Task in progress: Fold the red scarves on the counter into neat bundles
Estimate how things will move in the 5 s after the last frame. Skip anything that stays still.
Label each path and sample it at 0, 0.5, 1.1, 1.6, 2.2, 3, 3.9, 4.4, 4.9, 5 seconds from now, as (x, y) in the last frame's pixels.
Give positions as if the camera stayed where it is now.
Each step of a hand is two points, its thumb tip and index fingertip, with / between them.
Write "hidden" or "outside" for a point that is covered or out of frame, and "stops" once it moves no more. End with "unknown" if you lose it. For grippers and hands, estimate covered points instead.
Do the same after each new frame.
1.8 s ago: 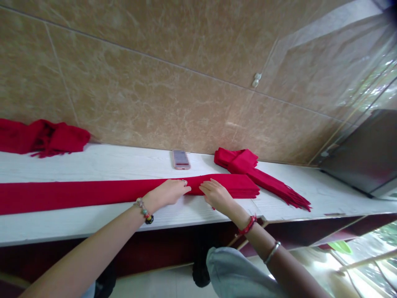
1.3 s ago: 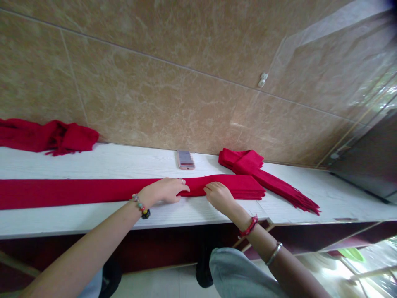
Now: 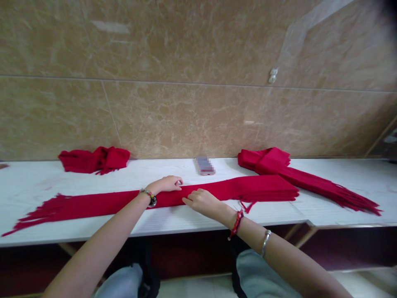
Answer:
long red fringed scarf: (180, 195) (180, 193) (179, 187) (235, 163) (257, 184) (249, 183) (236, 186) stops
left hand: (181, 189)/(183, 186) (186, 187)/(181, 190) (184, 178)/(185, 176) (244, 146)/(246, 143) (281, 175)/(277, 163) (261, 191)/(265, 181) (227, 188)/(226, 179) (187, 189)/(188, 189) (183, 197)/(185, 193) (181, 195)/(182, 195)
right hand: (189, 202)/(185, 202) (186, 200)/(186, 202) (185, 191)/(185, 193) (256, 153)/(247, 151) (294, 175)/(280, 172) (299, 184)/(283, 177) (265, 176)/(260, 171) (201, 204)/(197, 201) (199, 197)/(196, 199) (199, 197)/(197, 199)

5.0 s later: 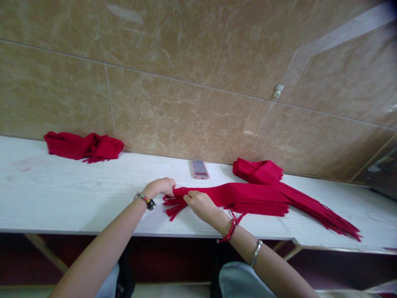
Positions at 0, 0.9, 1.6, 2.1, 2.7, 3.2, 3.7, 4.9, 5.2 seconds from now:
long red fringed scarf: (227, 197) (260, 190) (265, 194) (261, 193) (262, 194) (253, 197) (250, 196) (258, 195) (257, 196)
left hand: (171, 197)/(172, 197) (268, 167)/(268, 170) (239, 186)/(251, 172) (235, 188)/(247, 176) (255, 188)/(255, 185) (260, 207)/(249, 185) (242, 178)/(241, 174) (236, 181)/(235, 174) (235, 181)/(236, 176)
right hand: (189, 201)/(186, 202) (285, 184)/(286, 175) (287, 183)/(289, 175) (289, 191)/(283, 183) (303, 184)/(305, 171) (259, 189)/(252, 184) (261, 189)/(254, 183) (240, 194)/(238, 196) (240, 196)/(237, 199)

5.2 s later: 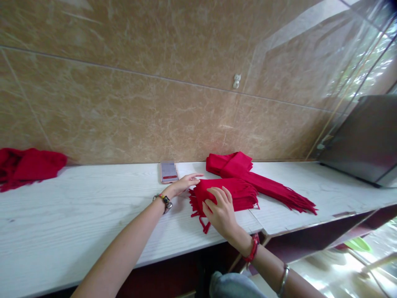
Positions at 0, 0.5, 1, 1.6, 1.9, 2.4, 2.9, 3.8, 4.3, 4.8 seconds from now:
long red fringed scarf: (224, 195) (223, 195) (224, 195) (223, 195) (223, 195) (224, 196) (223, 195) (225, 197) (225, 196) (216, 198)
left hand: (202, 182)/(205, 176) (202, 186)/(205, 178) (201, 191)/(206, 180) (202, 192)/(207, 181) (202, 191)/(207, 180) (199, 191)/(208, 183) (202, 190)/(206, 176) (213, 211)/(217, 198) (218, 214)/(216, 198) (198, 205)/(205, 196)
right hand: (205, 201)/(204, 204) (204, 208)/(202, 211) (204, 207)/(197, 202) (201, 202)/(199, 202) (202, 201)/(200, 200) (203, 202)/(201, 202) (214, 197)/(203, 192) (244, 193)/(229, 187) (244, 184)/(231, 179) (225, 188)/(221, 182)

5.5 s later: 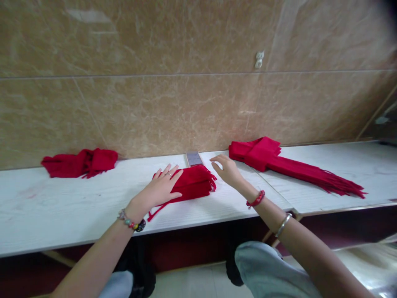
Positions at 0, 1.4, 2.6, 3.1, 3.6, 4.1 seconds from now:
long red fringed scarf: (185, 183) (182, 178) (166, 191) (165, 190) (164, 191) (170, 190)
left hand: (178, 194)/(181, 173) (158, 179)/(172, 169) (192, 204)/(199, 201) (204, 189)/(206, 190) (200, 184)/(202, 184) (215, 201)/(214, 188)
right hand: (212, 165)/(208, 164) (229, 177)/(222, 177) (237, 179)/(227, 181) (216, 189)/(212, 186) (212, 182)/(210, 182) (233, 191)/(227, 192)

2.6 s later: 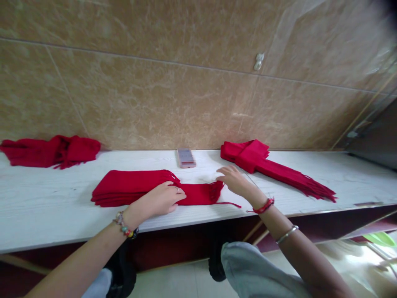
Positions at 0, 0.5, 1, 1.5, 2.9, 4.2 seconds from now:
left hand: (179, 204)/(187, 201) (193, 188)/(195, 190) (189, 183)/(191, 183) (204, 201)/(204, 188) (199, 194)/(201, 183) (149, 190)/(149, 168)
right hand: (226, 180)/(217, 182) (205, 189)/(202, 185) (202, 182)/(199, 181) (222, 192)/(216, 193) (234, 181)/(230, 184) (206, 179)/(201, 176)

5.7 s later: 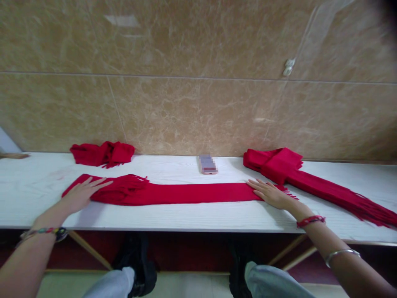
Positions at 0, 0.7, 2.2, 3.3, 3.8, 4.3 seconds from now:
long red fringed scarf: (152, 192) (157, 192) (159, 195) (120, 193) (123, 190) (161, 193)
left hand: (82, 194)/(108, 184) (170, 197)/(173, 187) (111, 176)/(106, 168) (66, 202)/(74, 197) unknown
right hand: (254, 192)/(246, 184) (212, 200)/(205, 189) (191, 199)/(188, 187) (124, 176)/(127, 177) (144, 167)/(146, 168) (198, 177)/(199, 178)

